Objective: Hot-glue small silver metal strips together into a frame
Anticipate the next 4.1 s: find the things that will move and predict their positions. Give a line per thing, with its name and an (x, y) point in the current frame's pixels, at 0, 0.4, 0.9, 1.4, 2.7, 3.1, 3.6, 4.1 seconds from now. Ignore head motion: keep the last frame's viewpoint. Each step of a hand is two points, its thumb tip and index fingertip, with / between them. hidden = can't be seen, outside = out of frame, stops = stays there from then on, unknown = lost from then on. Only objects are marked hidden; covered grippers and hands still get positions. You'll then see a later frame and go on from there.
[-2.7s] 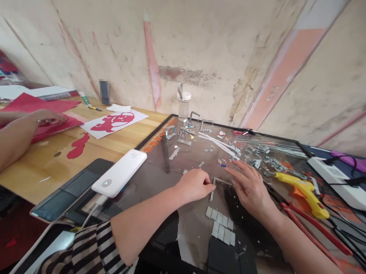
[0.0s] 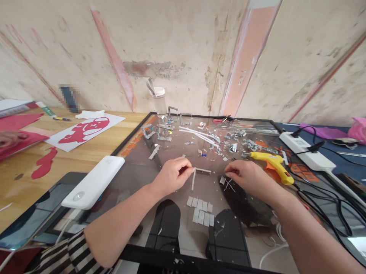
left hand: (192, 168)/(188, 175) (192, 171)/(193, 174) (192, 170)/(193, 174) (192, 171)/(194, 175) (190, 168)/(189, 174) (191, 168)/(181, 178) (187, 166)/(185, 174) (187, 167)/(190, 169)
right hand: (231, 173)/(227, 176) (235, 185)/(231, 184) (239, 186)/(237, 190) (238, 184)/(234, 188) stops

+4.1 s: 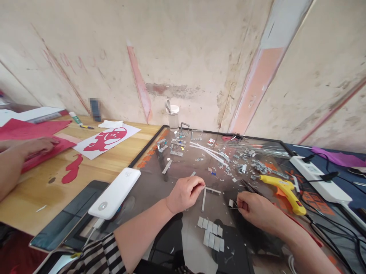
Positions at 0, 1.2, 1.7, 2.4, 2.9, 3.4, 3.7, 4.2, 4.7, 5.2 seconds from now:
left hand: (200, 186)/(203, 189) (201, 189)/(208, 188) (201, 187)/(204, 189) (201, 187)/(191, 193) (201, 186)/(192, 193) (202, 186)/(194, 193) (202, 186)/(199, 190) (201, 188)/(204, 186) (192, 170)/(192, 170) (199, 182)/(199, 183)
right hand: (246, 209)/(243, 211) (246, 209)/(243, 211) (246, 209)/(244, 211) (246, 209)/(242, 210) (247, 209)/(243, 211) (248, 210)/(243, 212) (247, 210)/(243, 213) (241, 201)/(241, 205) (239, 199)/(238, 203) (232, 201)/(229, 202)

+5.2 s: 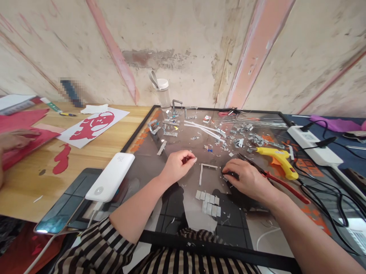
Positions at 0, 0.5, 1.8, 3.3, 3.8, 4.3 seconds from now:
left hand: (195, 160)/(195, 161) (197, 168)/(197, 170) (200, 171)/(199, 175) stops
right hand: (228, 174)/(225, 176) (224, 176)/(220, 175) (223, 177)/(214, 168) stops

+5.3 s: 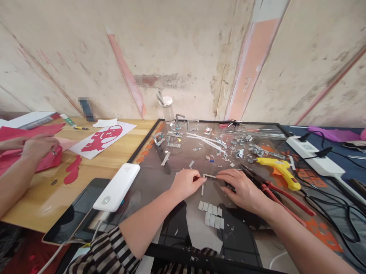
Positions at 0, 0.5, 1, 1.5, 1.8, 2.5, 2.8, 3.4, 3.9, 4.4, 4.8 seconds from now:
right hand: (225, 186)/(216, 179) (226, 184)/(216, 178) (226, 184)/(217, 179) (227, 182)/(218, 178) (227, 181)/(219, 177) (229, 178)/(220, 173) (228, 179)/(219, 174) (226, 177)/(217, 172) stops

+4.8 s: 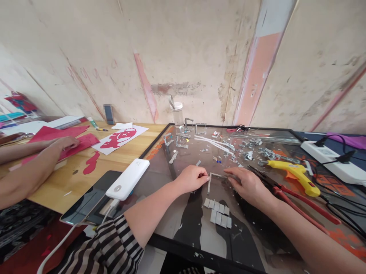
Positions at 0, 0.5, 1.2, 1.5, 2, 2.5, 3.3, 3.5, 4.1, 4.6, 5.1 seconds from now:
silver metal strip assembly with upright ends: (182, 145) (182, 145) (182, 145) (182, 145) (182, 145) (182, 145) (182, 144) (183, 141) (214, 176) (217, 178) (215, 179)
left hand: (209, 177)/(205, 183) (209, 177)/(207, 182) (207, 172)/(204, 177) (178, 155)/(176, 155) (173, 160)/(173, 159) (166, 156)/(169, 152) (178, 139)/(178, 137) (181, 139)/(180, 138) (207, 174)/(204, 169) (207, 178)/(206, 171) (210, 182)/(209, 179)
right hand: (232, 178)/(224, 172) (231, 176)/(221, 170) (225, 176)/(217, 171) (227, 176)/(220, 171) (229, 176)/(222, 171) (229, 175)/(222, 171) (230, 175)/(222, 171) (229, 175)/(222, 169) (220, 185)/(217, 174) (219, 183)/(216, 179) (221, 181)/(218, 181)

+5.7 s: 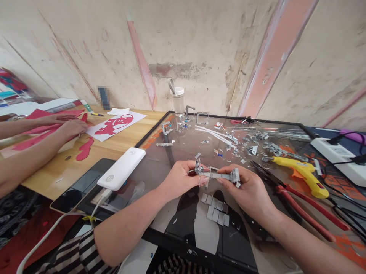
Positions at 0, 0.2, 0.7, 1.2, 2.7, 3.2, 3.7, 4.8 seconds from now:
silver metal strip assembly with upright ends: (216, 175) (217, 176) (218, 175) (215, 180) (222, 187) (224, 181) (222, 178) (221, 159)
left hand: (208, 179)/(208, 173) (209, 178)/(208, 174) (210, 180)/(209, 171) (211, 183)/(211, 178) (214, 190)/(214, 187) (215, 186)/(214, 173) (216, 182)/(215, 175) (210, 173)/(214, 169)
right hand: (222, 178)/(219, 178) (221, 179)/(219, 177) (221, 178)/(220, 176) (220, 185)/(217, 181) (222, 189)/(219, 190) (221, 185)/(221, 182) (220, 182)/(220, 181) (246, 170)/(250, 152)

